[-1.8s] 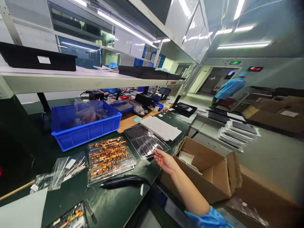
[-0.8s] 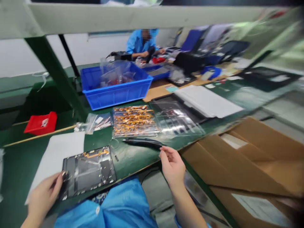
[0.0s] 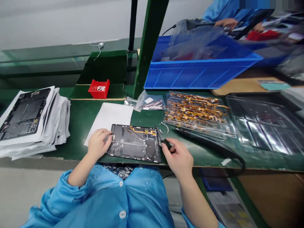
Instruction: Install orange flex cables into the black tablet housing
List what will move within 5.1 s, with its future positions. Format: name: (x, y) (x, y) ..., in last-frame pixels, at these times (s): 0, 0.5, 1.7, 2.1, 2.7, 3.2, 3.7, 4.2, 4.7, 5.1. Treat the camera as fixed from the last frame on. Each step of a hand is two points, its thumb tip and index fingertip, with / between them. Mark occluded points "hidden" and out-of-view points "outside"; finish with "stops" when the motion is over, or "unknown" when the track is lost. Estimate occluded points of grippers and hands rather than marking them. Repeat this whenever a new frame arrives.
black tablet housing: (134, 143) (137, 143) (136, 144) (140, 139) (142, 134) (149, 128) (149, 131) (149, 134) (138, 136) (136, 137)
black pointed spudger tool: (160, 138) (165, 138) (165, 137) (167, 137) (167, 135) (166, 133) (165, 130) (168, 135) (174, 136) (155, 116)
thin orange and black flex cable: (136, 135) (136, 135) (136, 135) (136, 135) (136, 135) hidden hidden hidden (138, 131) (135, 129)
left hand: (111, 136)/(112, 133) (123, 132)/(124, 126) (127, 132)/(125, 131) (126, 131)/(126, 131) (131, 130)/(130, 130) (128, 129)/(132, 129) unknown
right hand: (164, 143)/(167, 139) (167, 142)/(165, 138) (169, 141)/(168, 136) (171, 142)/(170, 139) (171, 141)/(171, 139) (171, 141)/(168, 139) (170, 140)/(168, 136) (173, 142)/(168, 138) (174, 142)/(182, 137) (147, 119)/(143, 120)

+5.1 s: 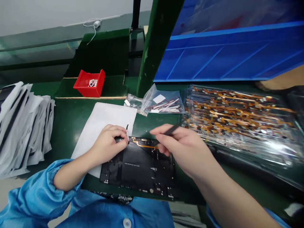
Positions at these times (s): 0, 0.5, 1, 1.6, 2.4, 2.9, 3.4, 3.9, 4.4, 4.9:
black pointed spudger tool: (170, 131) (153, 135) (153, 135) (160, 142) (159, 144) (163, 149) (168, 159) (171, 160) (173, 168) (172, 174)
thin orange and black flex cable: (137, 144) (130, 135) (131, 137) (135, 142) (137, 143) (137, 147) (138, 149) (138, 148) (139, 150) (140, 151)
left hand: (125, 140)/(128, 142) (128, 140)/(129, 142) (126, 141)/(129, 142) (126, 146)/(129, 146) (127, 148)/(133, 147) (126, 147)/(130, 147) stops
right hand: (156, 135)/(149, 133) (132, 135)/(128, 130) (132, 136)/(133, 140) (138, 142)/(137, 145) (140, 143)/(140, 148) (142, 147)/(142, 153) (146, 151)/(142, 156) (147, 149)/(141, 150) (148, 152)/(143, 153) (150, 155)/(145, 156)

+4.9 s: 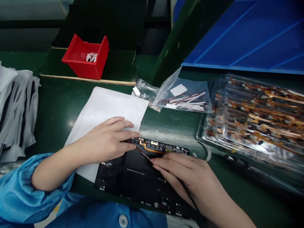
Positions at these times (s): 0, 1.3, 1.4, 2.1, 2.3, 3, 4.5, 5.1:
black pointed spudger tool: (191, 197) (194, 199) (194, 199) (189, 197) (187, 195) (183, 193) (185, 191) (189, 195)
left hand: (129, 147)/(134, 146) (130, 149)/(138, 148) (130, 149)/(138, 148) (132, 151)/(139, 150) (132, 151)/(139, 150) (130, 152)/(131, 149) (129, 150)/(133, 146) (129, 149)/(133, 146)
right hand: (160, 164)/(152, 163) (160, 164)/(153, 165) (160, 164)/(153, 164) (160, 163)/(152, 164) (160, 162)/(153, 163) (155, 162)/(149, 162) (156, 161)/(151, 161) (157, 159)/(152, 160)

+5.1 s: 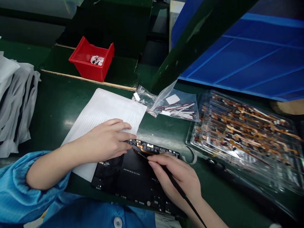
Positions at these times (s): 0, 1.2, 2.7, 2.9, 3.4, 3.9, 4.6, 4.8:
black pointed spudger tool: (181, 191) (171, 198) (168, 199) stops
left hand: (128, 150)/(130, 147) (128, 150)/(128, 148) (129, 149)/(131, 148) (127, 149)/(131, 148) (127, 151)/(133, 148) (129, 152)/(134, 150) (130, 154)/(137, 152) (131, 155)/(139, 153)

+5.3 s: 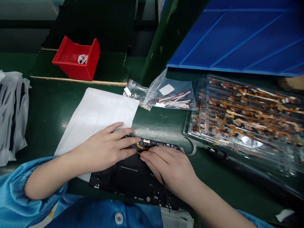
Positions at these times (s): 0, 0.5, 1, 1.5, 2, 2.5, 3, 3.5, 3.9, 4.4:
black pointed spudger tool: (166, 193) (165, 183) (171, 183) (156, 166) (153, 165) (149, 170) (144, 171) (149, 178) (152, 183) (149, 176)
thin orange and black flex cable: (138, 151) (138, 149) (140, 149) (132, 144) (133, 141) (131, 144) (131, 147) (132, 149) (135, 152) (137, 152)
left hand: (126, 152)/(135, 151) (126, 154)/(135, 149) (128, 154)/(137, 150) (132, 150)/(133, 146) (130, 145)/(131, 143) (127, 146)/(128, 148) (128, 147)/(128, 149) (127, 150)/(129, 152) (132, 154)/(133, 158) (133, 157)/(136, 162)
right hand: (145, 155)/(143, 155) (143, 155)/(140, 152) (146, 157)/(142, 155) (136, 148)/(133, 145) (134, 146)/(132, 146) (135, 151)/(133, 150) (134, 151)/(133, 152) (136, 153)/(137, 155) (138, 160)/(133, 160) (142, 159)/(138, 164)

